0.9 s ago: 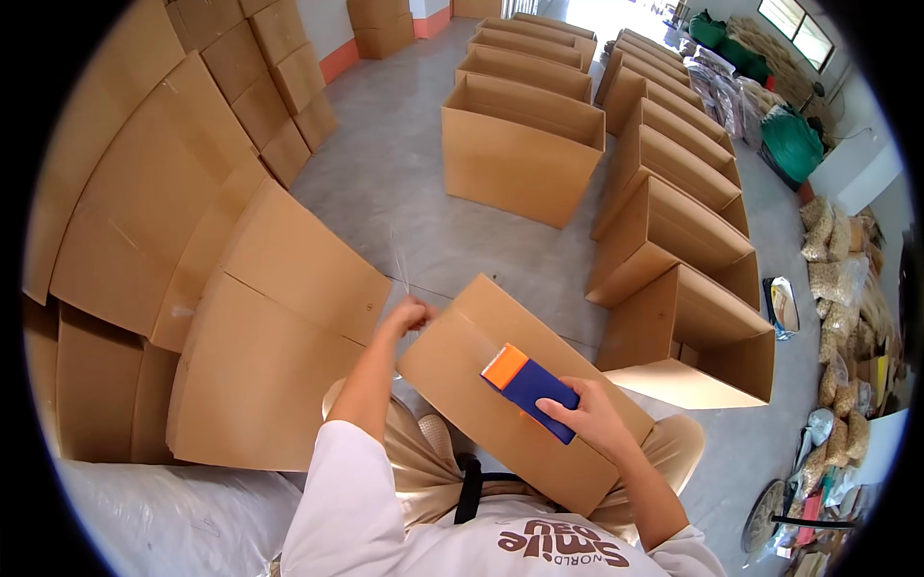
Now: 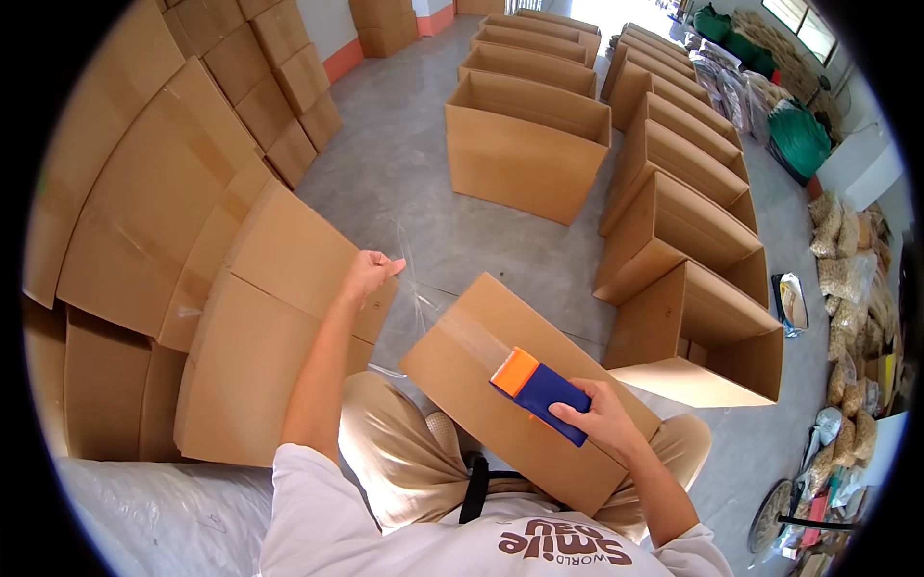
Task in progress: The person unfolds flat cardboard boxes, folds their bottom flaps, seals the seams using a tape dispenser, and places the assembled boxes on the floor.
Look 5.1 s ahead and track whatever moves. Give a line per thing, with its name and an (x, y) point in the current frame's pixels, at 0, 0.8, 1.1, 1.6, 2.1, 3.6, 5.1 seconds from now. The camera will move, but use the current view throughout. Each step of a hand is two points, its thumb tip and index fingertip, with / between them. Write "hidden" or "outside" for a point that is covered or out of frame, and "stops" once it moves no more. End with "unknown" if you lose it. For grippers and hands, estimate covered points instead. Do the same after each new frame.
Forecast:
blue and orange tape dispenser: (540, 394) (539, 394) (541, 393) (560, 404) (621, 461) (609, 377) (620, 382)
brown cardboard box: (525, 392) (532, 395) (530, 396) (543, 405) (535, 391) (484, 332) (572, 233)
brown cardboard box: (277, 326) (277, 326) (277, 326) (277, 326) (277, 326) (277, 326) (293, 349)
left hand: (405, 262)/(387, 274) (449, 314)/(448, 330) (436, 313)/(445, 340) (454, 299)/(438, 316) (452, 286)/(428, 261) (393, 272)/(364, 251) (235, 369)/(222, 357)
right hand: (554, 409)/(554, 395) (553, 405)/(557, 394) (553, 407)/(554, 396) (573, 417)/(573, 409) (629, 473)/(630, 466) (606, 373)/(602, 372) (617, 396)/(620, 386)

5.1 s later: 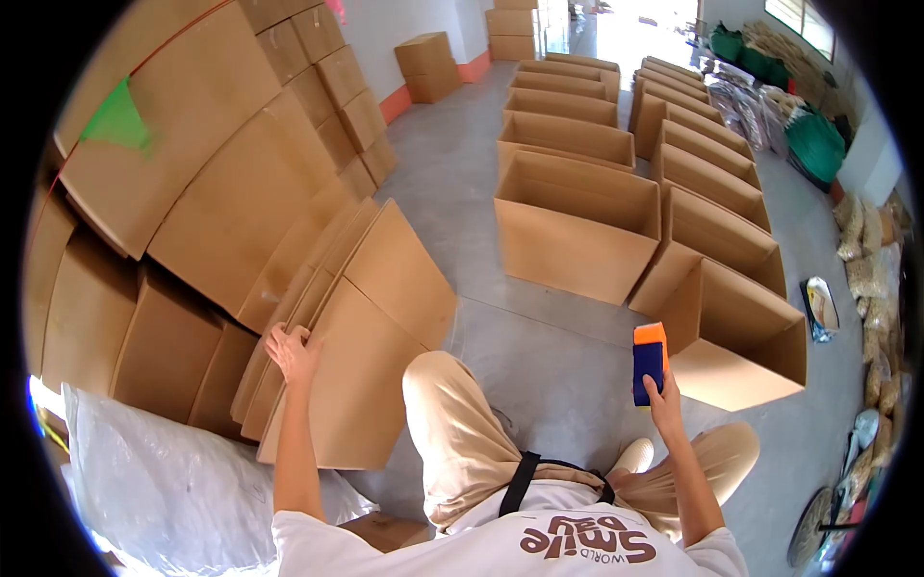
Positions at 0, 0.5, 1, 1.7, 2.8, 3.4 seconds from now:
blue and orange tape dispenser: (650, 364) (753, 344) (641, 369) (674, 321) (689, 374) (597, 372)
brown cardboard box: (361, 339) (471, 262) (563, 363) (553, 363) (566, 356) (580, 374)
left hand: (309, 345)/(298, 334) (341, 279)/(334, 269) (542, 345)/(542, 333) (513, 380)/(514, 377) (467, 286)/(455, 292) (479, 373)/(491, 347)
right hand: (647, 376)/(650, 369) (746, 361)/(744, 346) (629, 409)/(646, 371) (660, 345)/(686, 338) (665, 407)/(694, 378) (599, 404)/(597, 377)

